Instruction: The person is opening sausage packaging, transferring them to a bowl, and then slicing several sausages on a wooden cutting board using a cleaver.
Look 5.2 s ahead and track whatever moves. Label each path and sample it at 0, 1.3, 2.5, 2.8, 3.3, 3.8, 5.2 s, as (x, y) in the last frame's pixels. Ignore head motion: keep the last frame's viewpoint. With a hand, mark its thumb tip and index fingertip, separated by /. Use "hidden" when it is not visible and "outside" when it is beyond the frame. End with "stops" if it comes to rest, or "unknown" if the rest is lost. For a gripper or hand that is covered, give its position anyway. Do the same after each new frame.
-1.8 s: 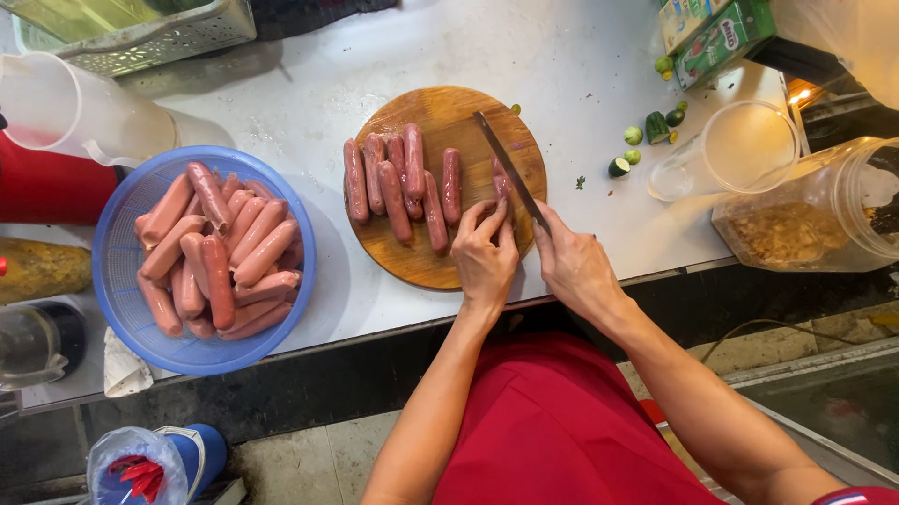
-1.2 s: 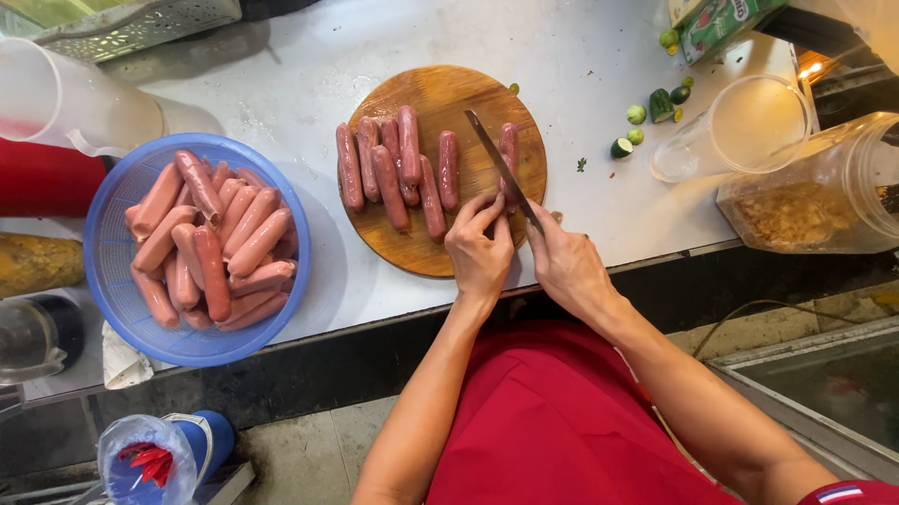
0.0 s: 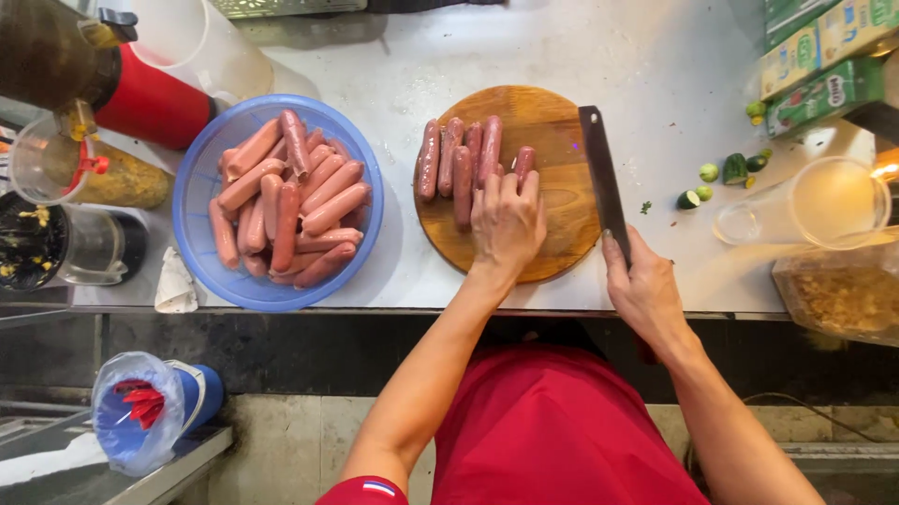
cleaver with wooden handle: (605, 189) (535, 154) (542, 160) (533, 162) (520, 140) (569, 149) (540, 176)
pink sausage: (524, 171) (530, 140) (515, 146) (520, 151) (522, 131) (520, 144) (240, 173)
pink sausage: (480, 170) (480, 170) (480, 170) (480, 170) (480, 170) (480, 170) (509, 163)
left hand: (536, 198)/(532, 177) (525, 197)/(527, 174) (517, 185)/(510, 170) (522, 187)/(522, 165) (520, 195)/(520, 174) (539, 180)/(526, 166) (518, 194)/(516, 174)
right hand: (608, 241)/(612, 230) (554, 214)/(554, 184) (560, 215)/(561, 190) (554, 215)/(554, 187) (544, 202)/(543, 169) (577, 207)/(579, 191) (554, 228)/(555, 206)

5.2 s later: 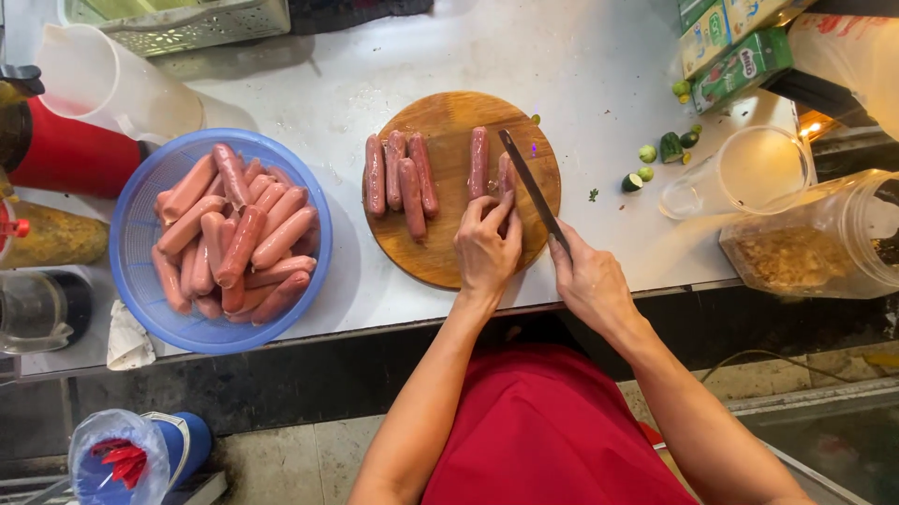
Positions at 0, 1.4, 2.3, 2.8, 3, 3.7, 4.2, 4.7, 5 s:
cleaver with wooden handle: (535, 192) (544, 190) (524, 166) (528, 176) (525, 179) (586, 200) (552, 196) (516, 190) (497, 168)
pink sausage: (506, 187) (499, 184) (516, 183) (523, 165) (529, 165) (207, 217) (131, 242) stops
pink sausage: (478, 163) (478, 163) (478, 163) (478, 163) (478, 163) (478, 163) (464, 182) (487, 186) (488, 182)
left hand: (514, 212)/(511, 191) (513, 209)/(499, 199) (518, 220)/(518, 201) (517, 219)/(519, 200) (519, 221)/(520, 203) (265, 225)/(243, 217) (478, 190)/(467, 167) (500, 211)/(498, 182) (500, 220)/(500, 195)
right hand: (552, 243)/(552, 220) (554, 243)/(555, 226) (541, 224)/(542, 193) (546, 234)/(545, 201) (543, 239)/(540, 215) (579, 247)/(585, 268) (558, 241)/(560, 244) (537, 244)/(538, 219) (524, 226)/(522, 197)

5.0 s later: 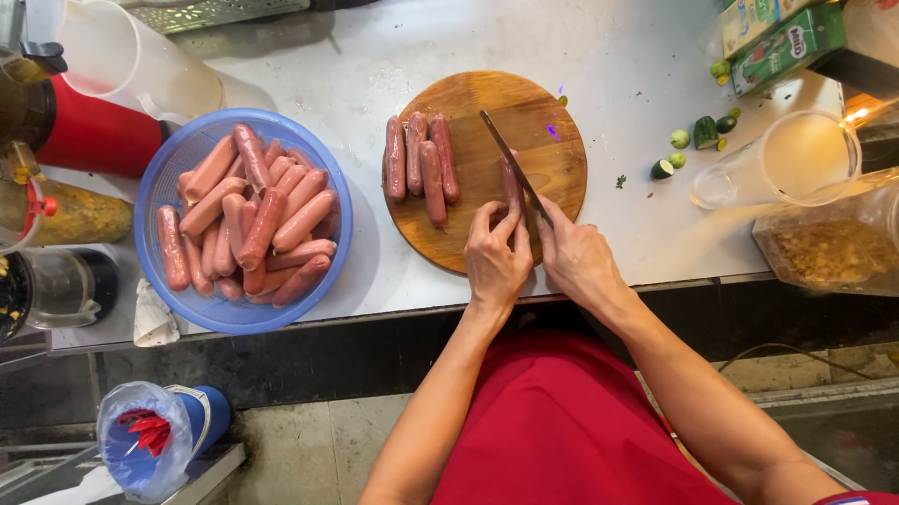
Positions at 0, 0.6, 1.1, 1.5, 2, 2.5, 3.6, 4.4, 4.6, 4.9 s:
cleaver with wooden handle: (517, 170) (517, 189) (540, 181) (528, 190) (527, 183) (520, 192) (566, 205) (513, 211) (496, 202) (490, 190)
pink sausage: (511, 184) (508, 168) (484, 183) (496, 186) (515, 183) (514, 170) (128, 278) stops
pink sausage: (433, 182) (433, 182) (433, 182) (433, 182) (433, 182) (433, 182) (433, 182) (466, 209) (458, 201) (462, 192)
left hand: (521, 222)/(520, 197) (513, 226)/(515, 201) (513, 204)/(496, 201) (507, 212)/(500, 196) (521, 224)/(519, 206) (515, 227)/(516, 208) (432, 206)/(414, 197) (491, 225)/(486, 200) (480, 223)/(477, 202) (481, 226)/(479, 207)
right hand: (545, 227)/(542, 198) (546, 236)/(540, 207) (559, 233)/(558, 211) (554, 240)/(550, 214) (552, 235)/(549, 206) (548, 247)/(542, 215) (574, 250)/(575, 239) (537, 261)/(535, 234) (520, 255)/(517, 225) (516, 243)/(513, 215)

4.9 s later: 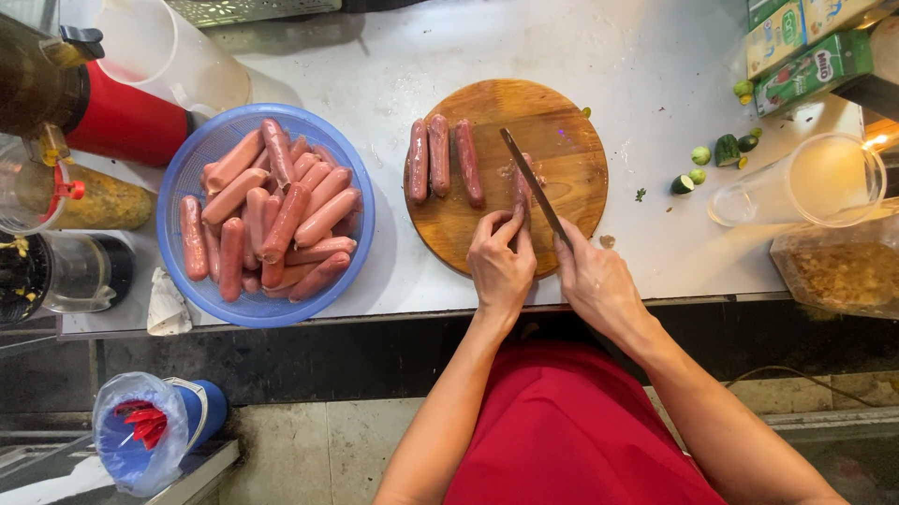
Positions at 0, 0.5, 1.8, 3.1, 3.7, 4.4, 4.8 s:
cleaver with wooden handle: (535, 188) (524, 196) (525, 175) (632, 211) (572, 207) (512, 178) (510, 179)
pink sausage: (523, 189) (528, 176) (520, 192) (267, 206) (177, 202) stops
pink sausage: (469, 161) (469, 161) (469, 161) (469, 161) (486, 179) (492, 181) (492, 164)
left hand: (524, 224)/(523, 204) (522, 233)/(524, 212) (518, 225)/(516, 208) (406, 204)/(394, 194) (505, 200)/(490, 172) (506, 223)/(505, 207) (501, 224)/(501, 208)
right hand: (558, 243)/(556, 214) (553, 255)/(550, 224) (546, 233)/(542, 203) (619, 256)/(619, 278) (575, 255)/(575, 262) (537, 233)/(531, 204) (534, 239)/(528, 204)

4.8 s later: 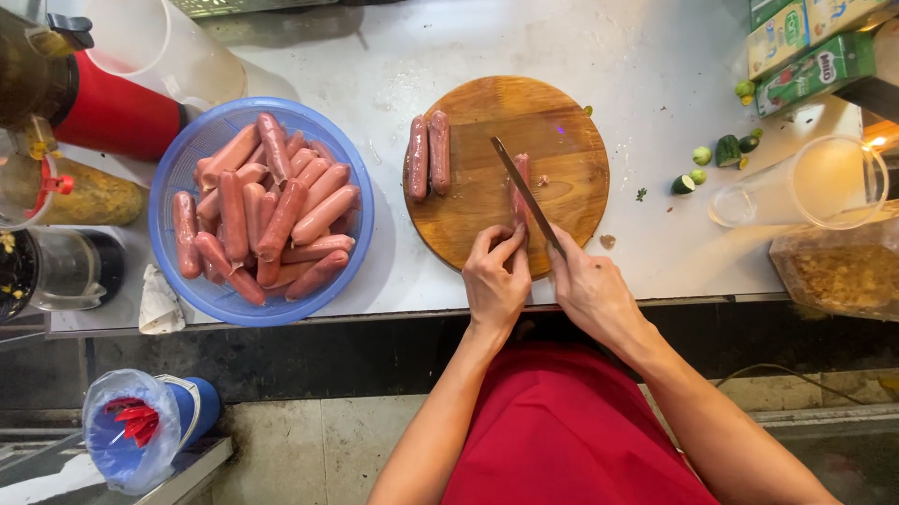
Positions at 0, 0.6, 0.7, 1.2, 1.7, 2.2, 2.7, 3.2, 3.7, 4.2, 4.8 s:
cleaver with wooden handle: (530, 199) (542, 210) (541, 214) (532, 203) (521, 194) (516, 206) (624, 216) (594, 231) (560, 234) (532, 202) (521, 219)
pink sausage: (521, 191) (498, 203) (499, 205) (511, 207) (517, 196) (512, 195) (406, 220) (281, 264) stops
pink sausage: (440, 151) (440, 151) (440, 151) (440, 151) (440, 151) (440, 151) (440, 151) (480, 183) (520, 229) (529, 220) (523, 207)
left hand: (521, 243)/(520, 228) (519, 227)/(506, 222) (516, 226)/(500, 226) (519, 231)/(514, 216) (516, 237)/(515, 219) (511, 240)/(510, 224) (451, 218)/(431, 204) (488, 198)/(478, 177) (533, 241)/(523, 201) (533, 255)/(533, 237) (524, 259)/(524, 239)
right hand: (553, 259)/(547, 224) (561, 261)/(560, 243) (560, 262)/(559, 243) (552, 254)/(550, 230) (542, 249)/(539, 221) (544, 263)/(539, 234) (619, 259)/(622, 281) (599, 275)/(602, 289) (578, 282)/(577, 269) (558, 257)/(553, 227) (557, 277)/(548, 243)

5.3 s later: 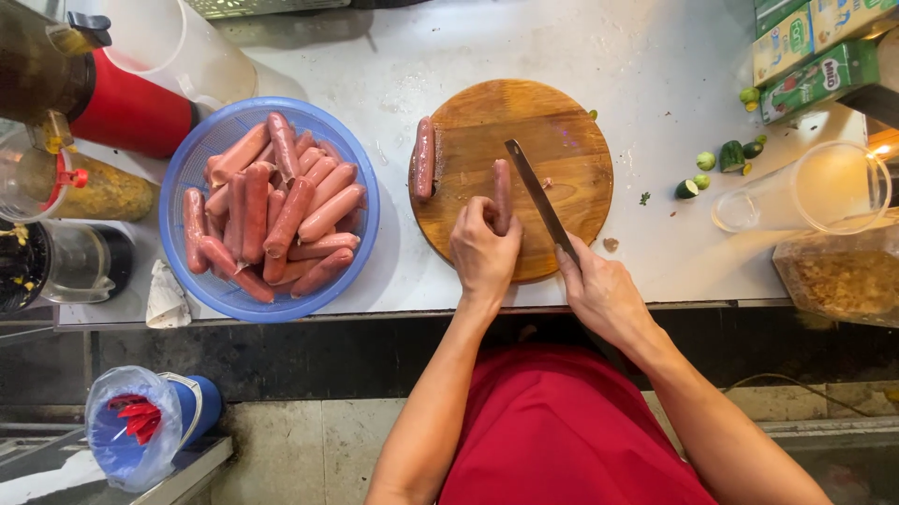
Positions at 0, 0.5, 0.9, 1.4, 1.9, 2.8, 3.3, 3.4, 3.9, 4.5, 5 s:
cleaver with wooden handle: (542, 203) (529, 198) (519, 193) (504, 186) (625, 193) (569, 195) (535, 170) (539, 175) (535, 193) (564, 206) (527, 195)
pink sausage: (501, 195) (509, 194) (510, 182) (509, 173) (492, 179) (302, 174) stops
pink sausage: (423, 159) (423, 159) (423, 159) (423, 159) (423, 159) (532, 179) (539, 182) (536, 183) (548, 170) (537, 198) (525, 202)
left hand: (516, 216)/(498, 212) (512, 216)/(510, 200) (512, 223)/(511, 208) (504, 227)/(505, 211) (498, 193)/(481, 174) (526, 204)/(522, 178) (530, 225)/(533, 203) (528, 224)/(529, 203) (523, 229)/(528, 209) (534, 222)/(515, 219) (523, 229)/(521, 212)
right hand: (560, 254)/(559, 238) (550, 248)/(548, 224) (543, 240)/(538, 209) (537, 246)/(531, 213) (618, 241)/(618, 262) (577, 246)/(576, 241) (557, 229)/(555, 201) (560, 235)/(557, 208) (554, 250)/(551, 219) (579, 261)/(577, 243) (549, 245)/(546, 216)

